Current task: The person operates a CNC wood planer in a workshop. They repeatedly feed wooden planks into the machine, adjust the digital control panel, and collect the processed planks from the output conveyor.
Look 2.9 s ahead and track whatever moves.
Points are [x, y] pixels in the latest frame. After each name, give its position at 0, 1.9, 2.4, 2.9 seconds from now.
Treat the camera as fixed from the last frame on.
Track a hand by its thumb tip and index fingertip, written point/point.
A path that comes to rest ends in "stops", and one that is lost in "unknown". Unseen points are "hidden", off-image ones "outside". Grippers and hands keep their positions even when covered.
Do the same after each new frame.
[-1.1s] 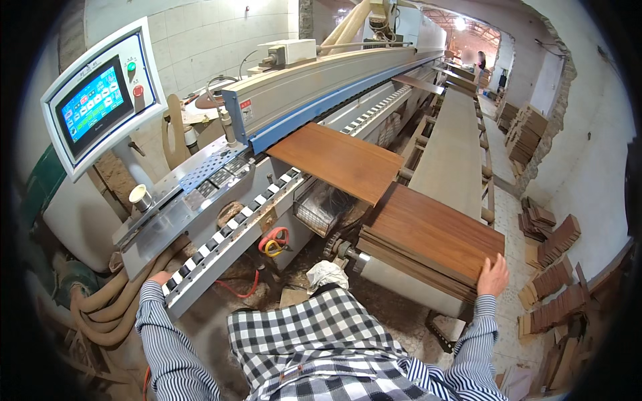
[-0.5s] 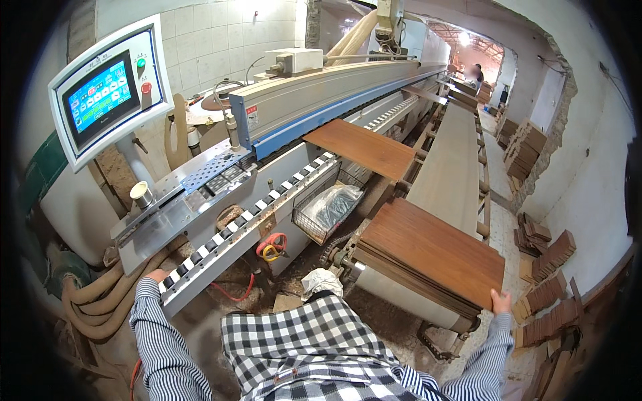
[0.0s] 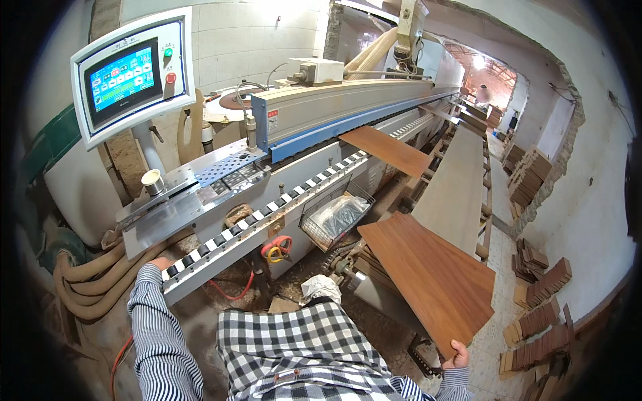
brown wooden plank: [426, 281] [270, 238] [314, 210] [341, 189]
right hand: [455, 342]/[455, 328] [296, 301]/[294, 310] [353, 253]/[346, 273] [477, 297]/[488, 292]

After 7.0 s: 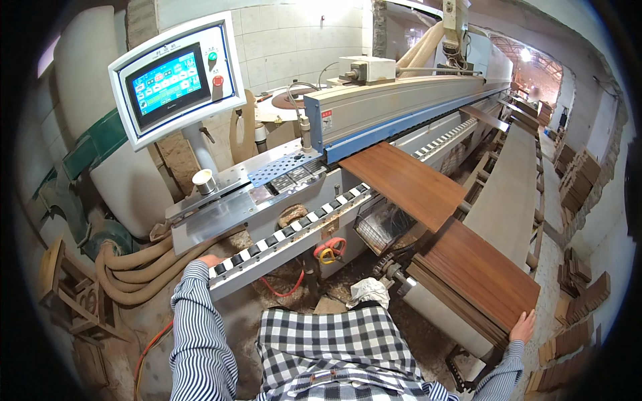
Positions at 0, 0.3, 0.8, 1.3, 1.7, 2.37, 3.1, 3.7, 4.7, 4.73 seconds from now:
brown wooden plank: [480, 273] [479, 271] [493, 295] [463, 274] [359, 253] [291, 252] [322, 233] [431, 160] stops
brown wooden plank: hidden hidden [477, 278] [477, 278] [477, 278] [477, 278] [477, 278] [477, 278] [495, 293] [494, 293]
right hand: [525, 315]/[536, 308] [527, 311]/[539, 309] [503, 357]/[498, 352] [472, 357]/[474, 340] [411, 332]/[409, 306] [309, 326]/[310, 334] [354, 291]/[352, 294] [453, 260]/[442, 267] [522, 343]/[521, 344] [520, 345]/[516, 346]

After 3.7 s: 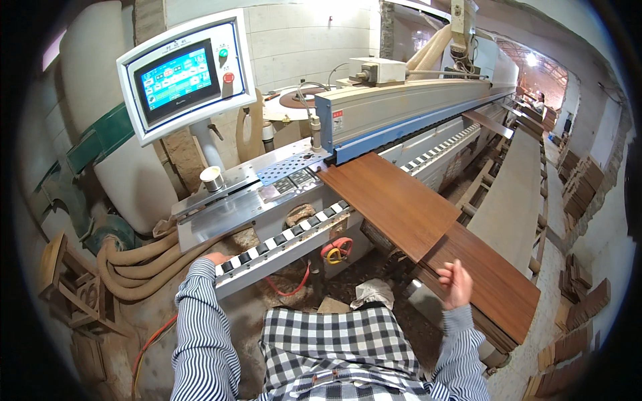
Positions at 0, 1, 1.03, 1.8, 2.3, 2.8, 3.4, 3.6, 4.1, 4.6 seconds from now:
brown wooden plank: [488, 279] [499, 297] [498, 297] [455, 268] [293, 266] [266, 261] [300, 243] [331, 231] [440, 147] [440, 147]
right hand: [459, 263]/[448, 269] [524, 348]/[522, 348] [521, 349]/[518, 350] [476, 355]/[477, 336] [371, 329]/[360, 314] [314, 331]/[315, 341] [355, 301]/[352, 307] [379, 281]/[375, 295] [469, 271]/[458, 276] [528, 318]/[536, 318]

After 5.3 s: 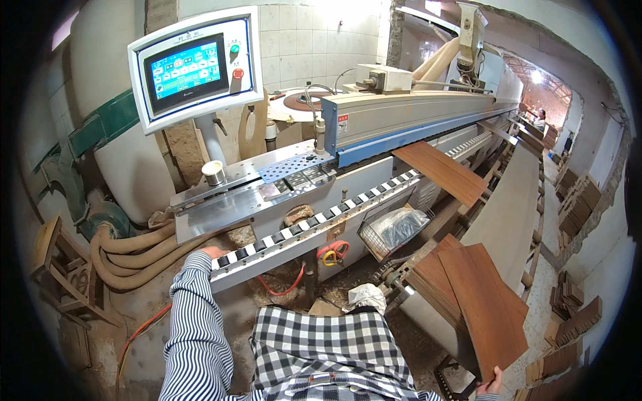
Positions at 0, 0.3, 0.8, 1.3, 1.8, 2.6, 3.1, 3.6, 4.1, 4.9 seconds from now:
brown wooden plank: [485, 304] [479, 303] [387, 260] [285, 251] [293, 242] [378, 211] [451, 158] stops
brown wooden plank: [437, 269] [437, 269] [437, 269] [437, 269] [437, 269] [437, 269] [437, 269] [474, 293] [476, 293] [456, 283]
right hand: [497, 367]/[494, 365] [479, 361]/[480, 351] [435, 345]/[431, 321] [324, 331]/[319, 328] [328, 316]/[327, 319] [420, 256]/[409, 276] [508, 322]/[519, 319] [516, 333]/[521, 338] [513, 345]/[516, 348] [469, 367]/[469, 352]

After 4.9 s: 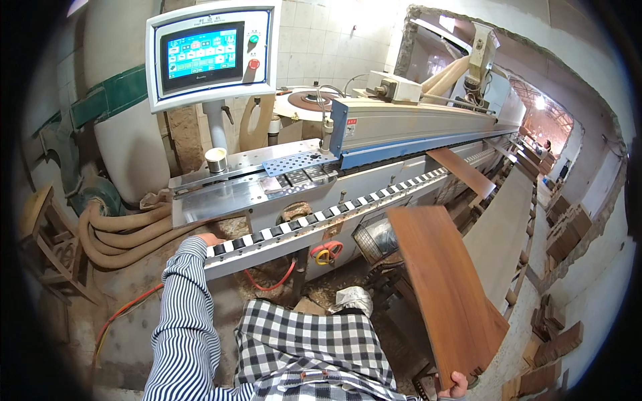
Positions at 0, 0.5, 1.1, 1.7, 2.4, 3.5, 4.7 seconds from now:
brown wooden plank: [446, 291] [325, 253] [304, 243] [357, 225] [449, 206] stops
brown wooden plank: [496, 323] [496, 323] [496, 323] [496, 323] [496, 323] [452, 312] [297, 250]
left hand: [226, 239]/[220, 241] [228, 239]/[222, 241] [226, 241]/[221, 242] [224, 240]/[218, 241] [198, 234]/[195, 235] unknown
right hand: [452, 374]/[452, 360] [364, 329]/[359, 310] [309, 334]/[300, 320] [367, 296]/[359, 300] [490, 352]/[501, 351] [452, 385]/[458, 366] [298, 338]/[291, 325]

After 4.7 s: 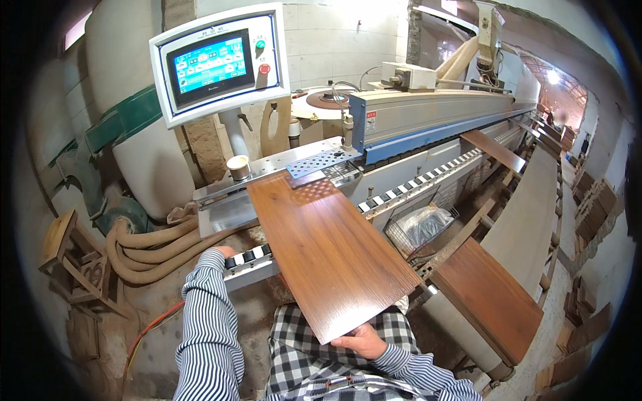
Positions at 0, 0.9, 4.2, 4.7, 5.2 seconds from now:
brown wooden plank: [329, 251] [389, 221] [508, 147] stops
brown wooden plank: [492, 295] [492, 295] [346, 245] [383, 226] [417, 208]
right hand: [333, 341]/[327, 328] [409, 290]/[399, 303] [352, 329]/[349, 316] [399, 292]/[393, 292] [488, 311]/[490, 308]

